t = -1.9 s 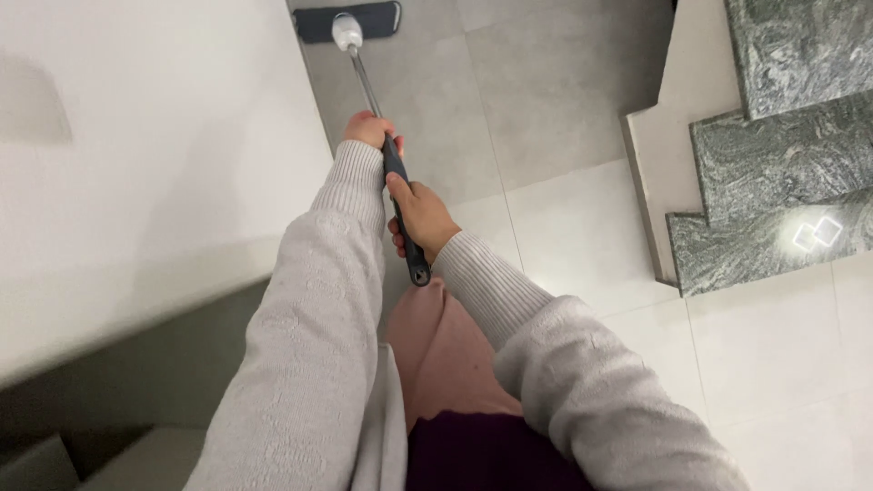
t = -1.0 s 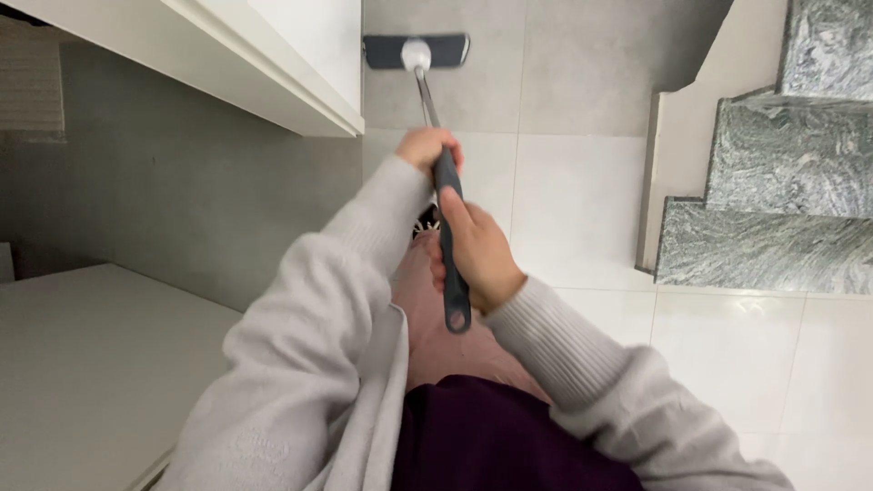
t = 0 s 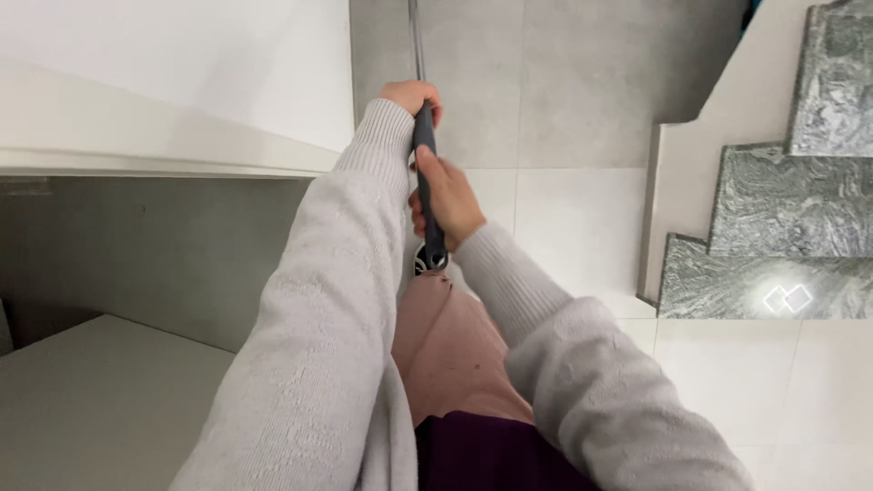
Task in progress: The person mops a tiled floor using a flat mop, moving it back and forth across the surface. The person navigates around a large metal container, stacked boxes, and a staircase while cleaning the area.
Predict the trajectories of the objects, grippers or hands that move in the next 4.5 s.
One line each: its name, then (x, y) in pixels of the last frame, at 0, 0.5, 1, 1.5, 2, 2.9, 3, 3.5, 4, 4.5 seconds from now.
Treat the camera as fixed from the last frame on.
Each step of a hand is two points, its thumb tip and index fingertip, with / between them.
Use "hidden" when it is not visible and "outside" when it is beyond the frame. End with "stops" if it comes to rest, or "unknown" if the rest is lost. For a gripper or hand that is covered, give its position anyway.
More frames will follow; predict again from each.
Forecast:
flat mop with gray handle: (420, 74) (497, 247) (535, 338) (551, 395) (418, 333) (251, 294) (266, 302) (352, 364) (434, 413) (464, 323)
left hand: (433, 117)/(435, 128) (497, 234)/(501, 241) (542, 299)/(542, 298) (566, 362)/(564, 363) (437, 302)/(442, 304) (278, 276)/(289, 276) (295, 282)/(310, 280) (394, 322)/(385, 320) (453, 356)/(457, 360) (492, 268)/(492, 271)
right hand: (422, 147)/(413, 175) (577, 378)/(548, 393) outside outside (558, 412)/(527, 384) (305, 313)/(288, 302) (320, 325)/(307, 317) (443, 381)/(420, 375) (541, 411)/(530, 407) (648, 353)/(619, 339)

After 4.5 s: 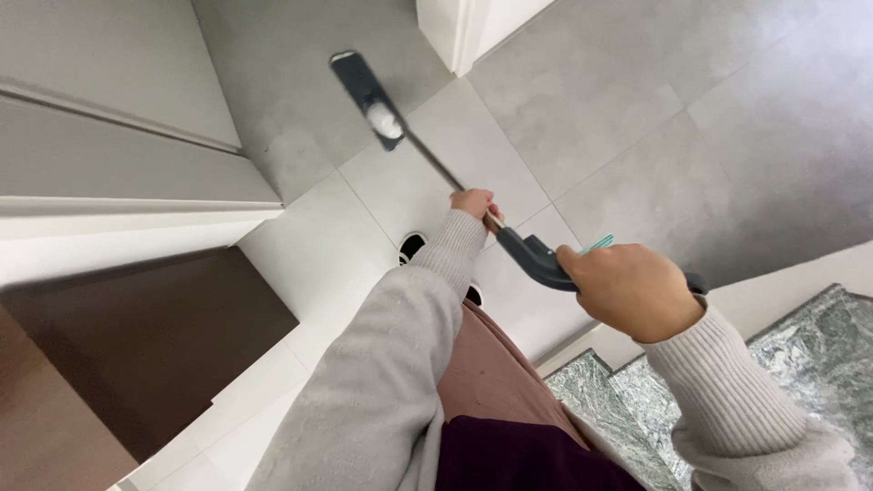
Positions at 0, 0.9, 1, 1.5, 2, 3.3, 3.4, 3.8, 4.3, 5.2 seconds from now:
flat mop with gray handle: (456, 185) (379, 190) (356, 203) (353, 253) (412, 307) (446, 247) (411, 260) (361, 341) (319, 394) (541, 245)
left hand: (496, 200)/(492, 203) (419, 189)/(421, 202) (397, 202)/(399, 214) (403, 242)/(406, 246) (451, 282)/(450, 279) (487, 227)/(496, 228) (447, 237)/(456, 242) (391, 321)/(395, 326) (334, 367)/(361, 372) (570, 223)/(562, 220)
right hand: (596, 291)/(581, 270) (450, 274)/(445, 260) (427, 287)/(419, 272) (454, 313)/(441, 307) (536, 386)/(531, 387) (595, 329)/(605, 343) (540, 356)/(542, 364) (426, 483)/outside outside (711, 398)/(707, 379)

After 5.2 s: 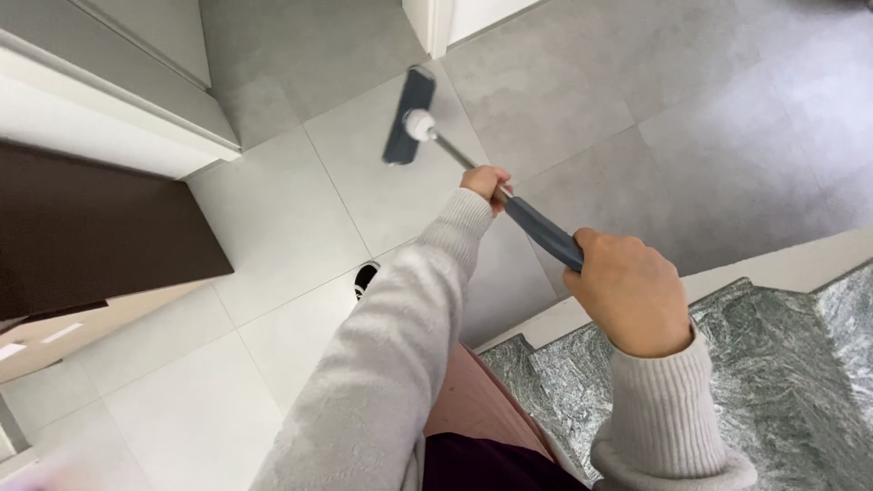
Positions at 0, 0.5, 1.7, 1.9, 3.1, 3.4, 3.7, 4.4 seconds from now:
flat mop with gray handle: (468, 165) (436, 188) (388, 230) (333, 267) (334, 324) (395, 330) (418, 331) (368, 158)
left hand: (509, 176)/(504, 176) (464, 194)/(465, 201) (420, 222)/(422, 227) (379, 251)/(379, 259) (384, 315)/(386, 322) (436, 329)/(430, 330) (450, 325)/(443, 320) (398, 165)/(399, 172)
right hand: (582, 271)/(583, 261) (549, 273)/(541, 270) (461, 319)/(460, 321) (399, 353)/(404, 360) (392, 473)/(398, 445) outside/(444, 482) (438, 480)/(462, 459) (374, 234)/(386, 244)

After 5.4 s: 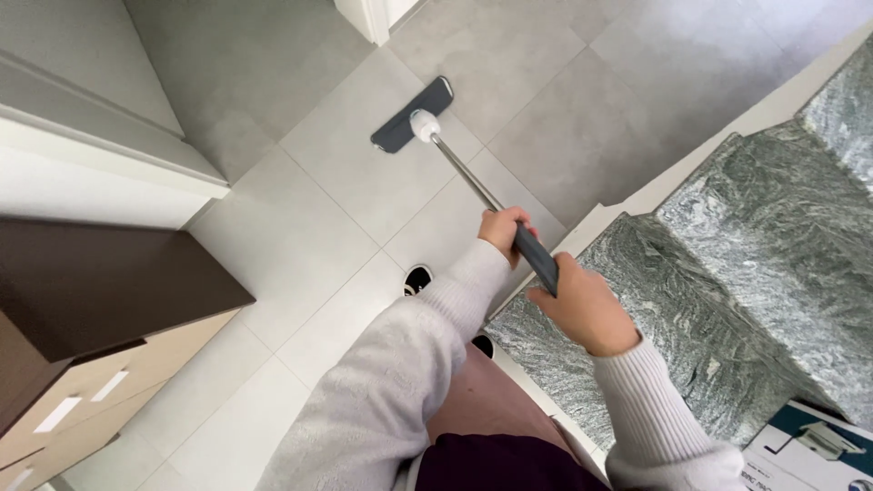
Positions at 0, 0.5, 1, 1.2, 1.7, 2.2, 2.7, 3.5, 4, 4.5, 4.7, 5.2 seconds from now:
flat mop with gray handle: (491, 203) (438, 110) (458, 114) (494, 160) (596, 291) (570, 298) (508, 222) (432, 232) (478, 342) (420, 460) (422, 444) (463, 387)
left hand: (531, 219)/(514, 213) (461, 133)/(460, 140) (482, 146)/(482, 153) (511, 188)/(505, 189) (588, 301)/(584, 299) (558, 304)/(555, 309) (502, 240)/(495, 248) (448, 263)/(435, 254) (478, 340)/(476, 328) (430, 414)/(424, 416) (432, 404)/(425, 410) (469, 402)/(463, 382)
right hand: (530, 295)/(550, 279) (461, 186)/(473, 178) (480, 180)/(498, 192) (529, 240)/(542, 255) (657, 457)/(670, 464) (581, 448)/(603, 450) (477, 310)/(489, 310) (396, 343)/(409, 344) (397, 465)/(410, 465) outside outside (403, 469)/(415, 454)

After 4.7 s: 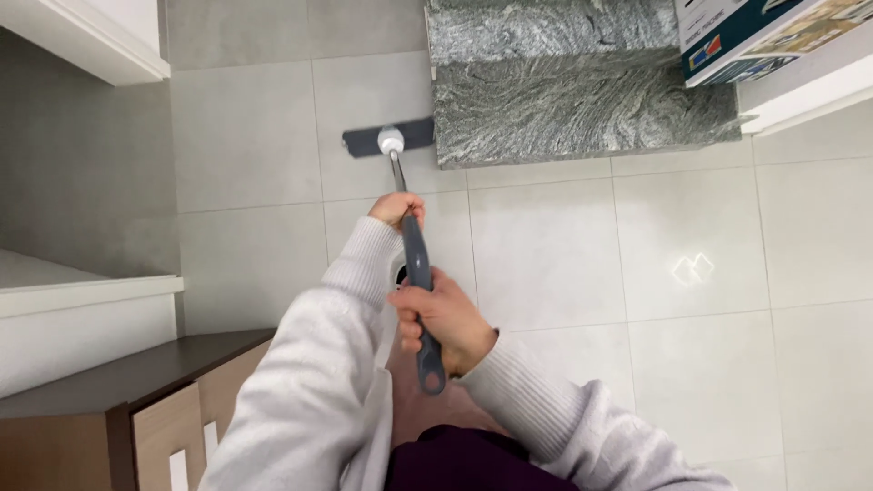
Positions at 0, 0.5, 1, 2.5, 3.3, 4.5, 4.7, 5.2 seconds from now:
flat mop with gray handle: (401, 185) (400, 138) (353, 50) (366, 185) (300, 136) (307, 93) (283, 43) (266, 14)
left hand: (423, 205)/(422, 214) (429, 158)/(418, 159) (381, 79)/(382, 90) (413, 211)/(415, 217) (340, 154)/(343, 164) (346, 121)/(349, 134) (324, 80)/(325, 88) (308, 39)/(312, 49)
right hand: (389, 294)/(405, 283) (403, 209)/(406, 199) (346, 114)/(354, 111) (369, 284)/(380, 275) (285, 221)/(304, 216) (334, 140)/(335, 133) (302, 83)/(302, 69) (285, 24)/(273, 12)

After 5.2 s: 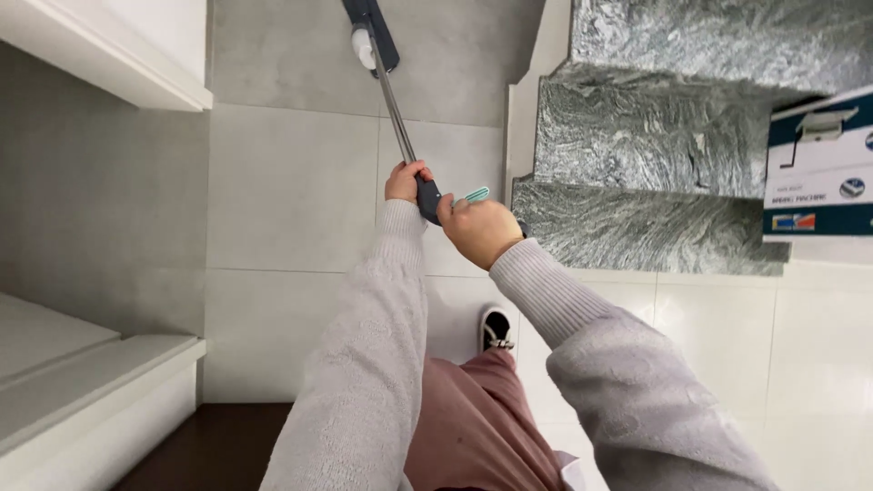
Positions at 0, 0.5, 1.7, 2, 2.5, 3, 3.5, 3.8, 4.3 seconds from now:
flat mop with gray handle: (408, 154) (405, 218) (403, 432) (429, 436) (430, 443) (483, 280) (553, 165) (542, 220) (503, 415)
left hand: (429, 161)/(424, 162) (417, 206)/(413, 205) (413, 376)/(416, 377) (436, 375)/(438, 370) (439, 389)/(435, 394) (503, 240)/(469, 262) (551, 148)/(538, 153) (538, 193)/(530, 198) (493, 367)/(487, 372)
right hand: (463, 216)/(452, 200) (504, 249)/(481, 242) (512, 398)/(484, 405) (567, 414)/(525, 421) (557, 437)/(533, 435) (668, 267)/(628, 259) (726, 183)/(696, 179) (734, 212)/(692, 218) (646, 404)/(619, 409)

